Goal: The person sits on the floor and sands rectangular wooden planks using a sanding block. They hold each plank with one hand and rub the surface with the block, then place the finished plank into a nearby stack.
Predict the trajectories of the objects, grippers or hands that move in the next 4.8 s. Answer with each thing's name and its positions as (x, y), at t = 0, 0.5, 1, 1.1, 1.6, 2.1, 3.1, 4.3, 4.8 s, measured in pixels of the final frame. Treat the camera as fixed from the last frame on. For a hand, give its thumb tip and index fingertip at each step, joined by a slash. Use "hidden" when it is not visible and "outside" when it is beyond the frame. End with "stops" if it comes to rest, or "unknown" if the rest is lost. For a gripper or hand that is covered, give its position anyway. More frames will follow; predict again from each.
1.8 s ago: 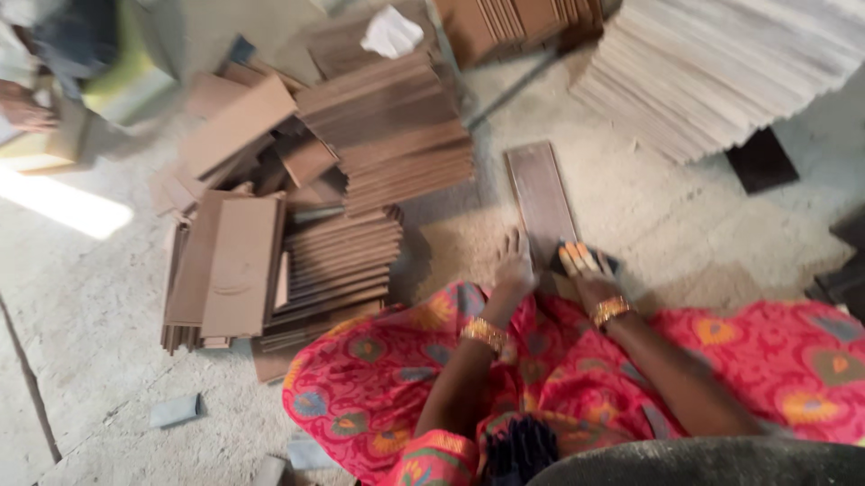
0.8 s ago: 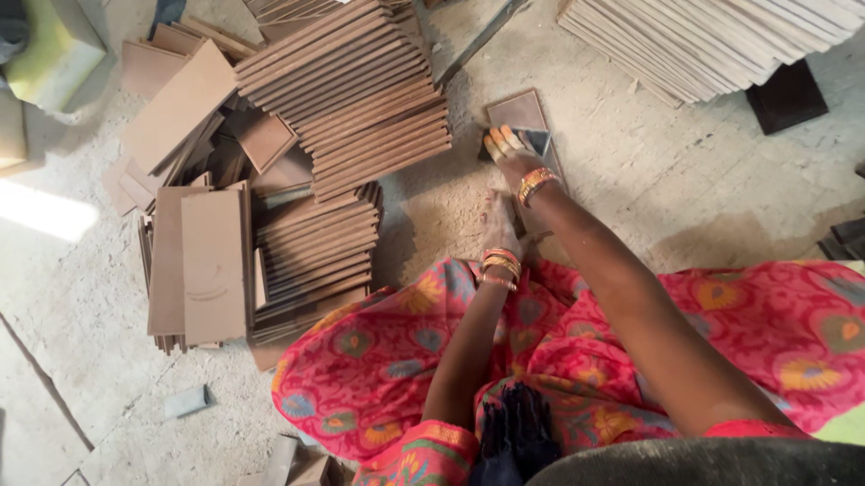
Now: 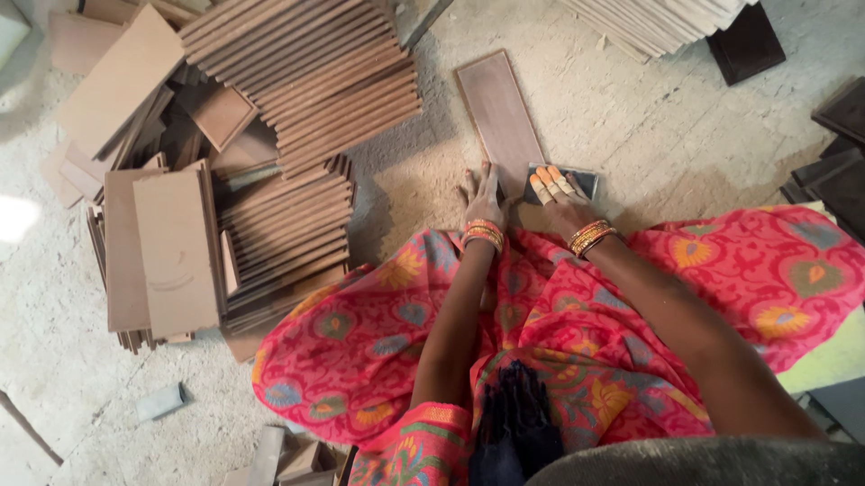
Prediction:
grey sanding block: (562, 185) (516, 81) (505, 127) (514, 150) (552, 177) (548, 137) (563, 132) (547, 123) (527, 161)
left hand: (516, 198)/(490, 157) (512, 209)/(491, 171) (513, 198)/(476, 157) (509, 202)/(473, 159) (642, 257)/(649, 244) (792, 307)/(804, 296) (649, 376)/(670, 370) (562, 202)/(560, 194) (470, 194)/(455, 173)
right hand: (547, 200)/(531, 170) (493, 84)/(483, 54) (482, 143)/(468, 113) (498, 173)/(481, 142) (538, 196)/(519, 167) (533, 144)/(513, 105) (562, 114)/(554, 84) (534, 130)/(538, 105) (530, 183)/(524, 166)

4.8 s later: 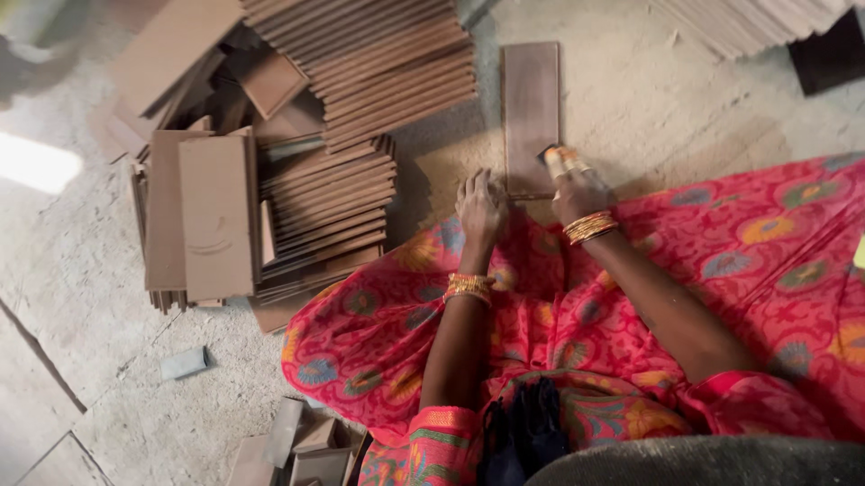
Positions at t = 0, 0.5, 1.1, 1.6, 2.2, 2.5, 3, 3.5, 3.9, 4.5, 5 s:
grey sanding block: (562, 162) (567, 97) (542, 152) (549, 172) (532, 56) (535, 100) (568, 189) (571, 91) (527, 70) (561, 190) (579, 141)
left hand: (500, 191)/(486, 167) (513, 215)/(501, 172) (496, 181)/(472, 149) (517, 196)/(472, 159) (527, 183)/(484, 162) (525, 173)/(485, 149) (514, 180)/(485, 148) (521, 204)/(500, 167) (519, 201)/(503, 163) (510, 190)/(476, 143) (513, 193)/(512, 160)
right hand: (563, 184)/(559, 166) (549, 103)/(539, 72) (523, 165)/(499, 137) (529, 185)/(511, 161) (510, 57)/(494, 29) (503, 125)/(495, 77) (552, 203)/(533, 179) (544, 95)/(533, 69) (498, 68)/(485, 35) (540, 198)/(520, 175) (565, 145)/(540, 124)

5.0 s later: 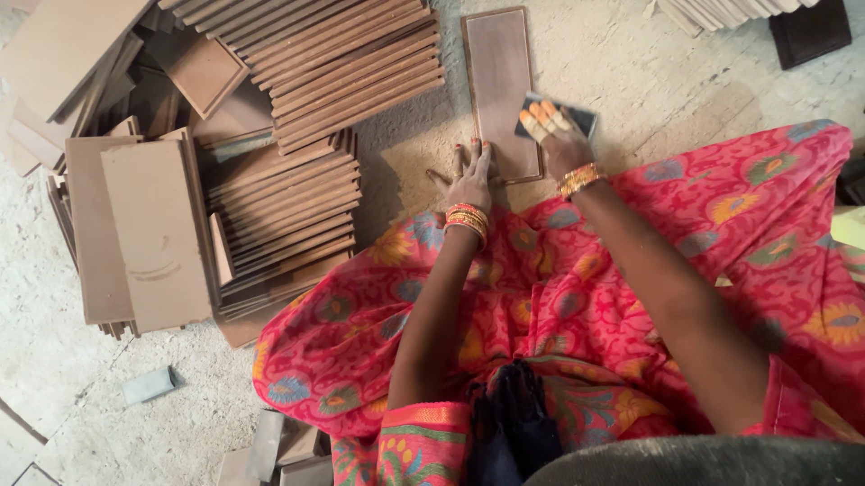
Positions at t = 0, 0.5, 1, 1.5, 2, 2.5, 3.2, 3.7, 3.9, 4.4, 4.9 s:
brown rectangular wooden plank: (501, 96) (504, 95) (501, 90) (507, 93) (508, 93) (499, 85) (506, 94) (508, 101) (510, 94) (513, 87) (513, 110)
grey sanding block: (557, 120) (540, 42) (542, 155) (515, 98) (501, 33) (520, 147) (560, 91) (508, 34) (493, 46) (515, 145) (572, 180)
left hand: (489, 174)/(487, 140) (485, 172)/(488, 138) (499, 186)/(466, 129) (512, 179)/(460, 146) (521, 179)/(463, 142) (512, 185)/(441, 129) (527, 200)/(464, 144) (531, 202)/(470, 147) (531, 199)/(470, 143) (498, 172)/(441, 121) (519, 208)/(455, 137)
right hand: (543, 124)/(515, 103) (514, 39)/(501, 1) (521, 159)/(498, 133) (498, 107)/(466, 86) (482, 33)/outside (493, 161)/(471, 134) (545, 103)/(519, 75) (486, 44)/(477, 33) (489, 58)/(448, 22) (490, 158)/(468, 134) (568, 193)/(540, 177)

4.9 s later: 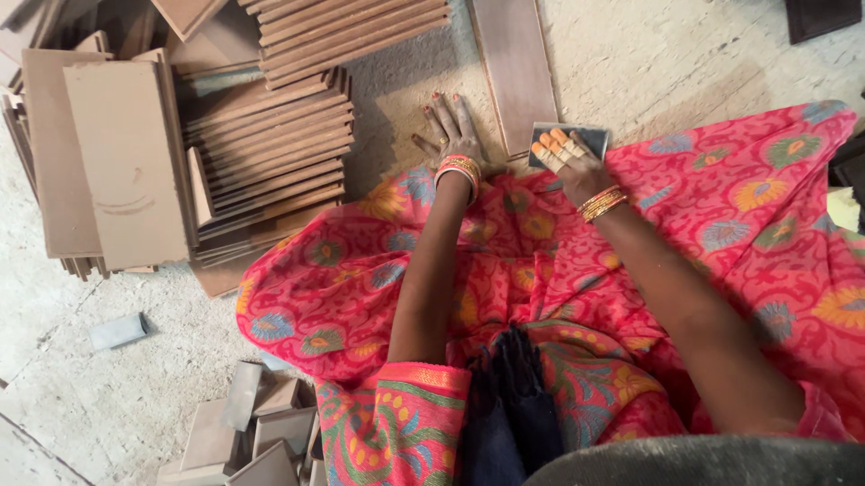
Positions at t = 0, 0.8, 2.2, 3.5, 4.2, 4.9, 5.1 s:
brown rectangular wooden plank: (515, 68) (516, 43) (502, 77) (495, 48) (493, 62) (499, 49) (500, 45)
grey sanding block: (568, 146) (575, 79) (551, 131) (536, 122) outside (541, 109) (547, 108)
left hand: (512, 172)/(452, 93) (498, 139)/(449, 82) (521, 152)/(490, 70) (518, 150)/(484, 68) (514, 161)/(489, 76) (488, 117)/(498, 54) (490, 125)/(496, 65)
right hand: (562, 159)/(536, 141) (581, 104)/(583, 92) (532, 131)/(570, 113) (522, 125)/(552, 118) outside (527, 112)/(555, 104) (526, 114)/(558, 92)

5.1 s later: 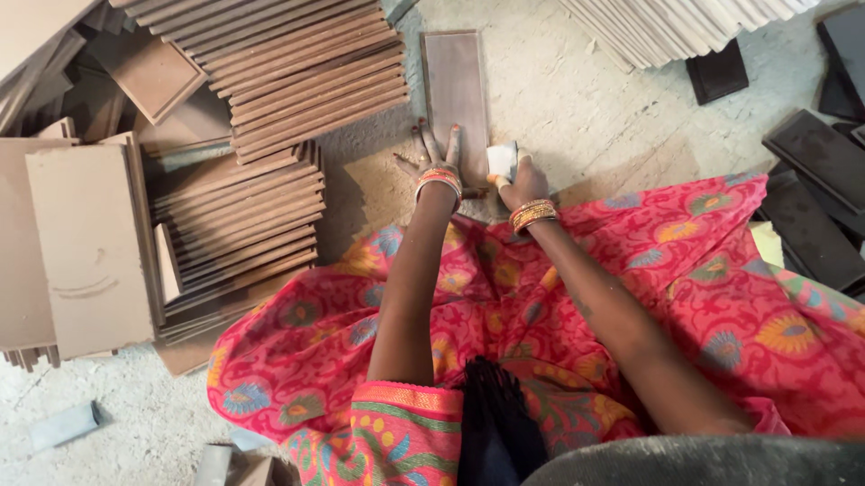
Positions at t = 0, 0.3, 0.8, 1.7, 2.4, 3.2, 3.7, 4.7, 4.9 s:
grey sanding block: (503, 165) (505, 131) (510, 164) (508, 162) (513, 179) (504, 98) (505, 103) (492, 57) (492, 53)
left hand: (453, 182)/(454, 129) (484, 195)/(456, 123) (478, 194)/(457, 124) (483, 205)/(456, 130) (484, 206)/(458, 130) (483, 206)/(457, 129) (487, 207)/(458, 133) (470, 200)/(461, 134) (473, 201)/(460, 133)
right hand: (485, 171)/(511, 151) (487, 125)/(512, 102) (494, 169)/(514, 151) (496, 165)/(523, 155) (501, 187)/(524, 170) (477, 94)/(510, 61) (493, 97)/(529, 74) (483, 59)/(500, 41) (480, 53)/(498, 32)

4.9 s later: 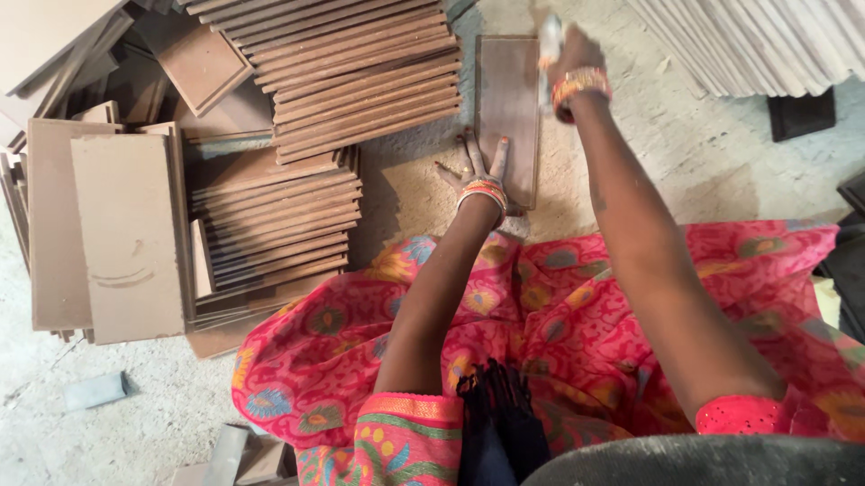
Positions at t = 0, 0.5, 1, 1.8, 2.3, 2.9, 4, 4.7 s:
brown rectangular wooden plank: (507, 123) (507, 122) (503, 124) (505, 123) (501, 114) (495, 142) (462, 163) (463, 158)
grey sanding block: (550, 57) (551, 190) (546, 47) (548, 91) (542, 151) (616, 173) (552, 168) (555, 125)
left hand: (508, 209)/(503, 137) (520, 210)/(507, 134) (523, 223)/(505, 139) (521, 224)/(505, 142) (510, 211)/(496, 139) (464, 150)/(477, 109) (524, 202)/(515, 124) (528, 193)/(517, 117)
right hand: (537, 55)/(560, 33) (540, 190)/(559, 169) (532, 39)/(555, 32) (543, 92)/(557, 75) (533, 147)/(553, 130) (598, 160)/(618, 144) (549, 169)/(570, 141) (546, 126)/(572, 97)

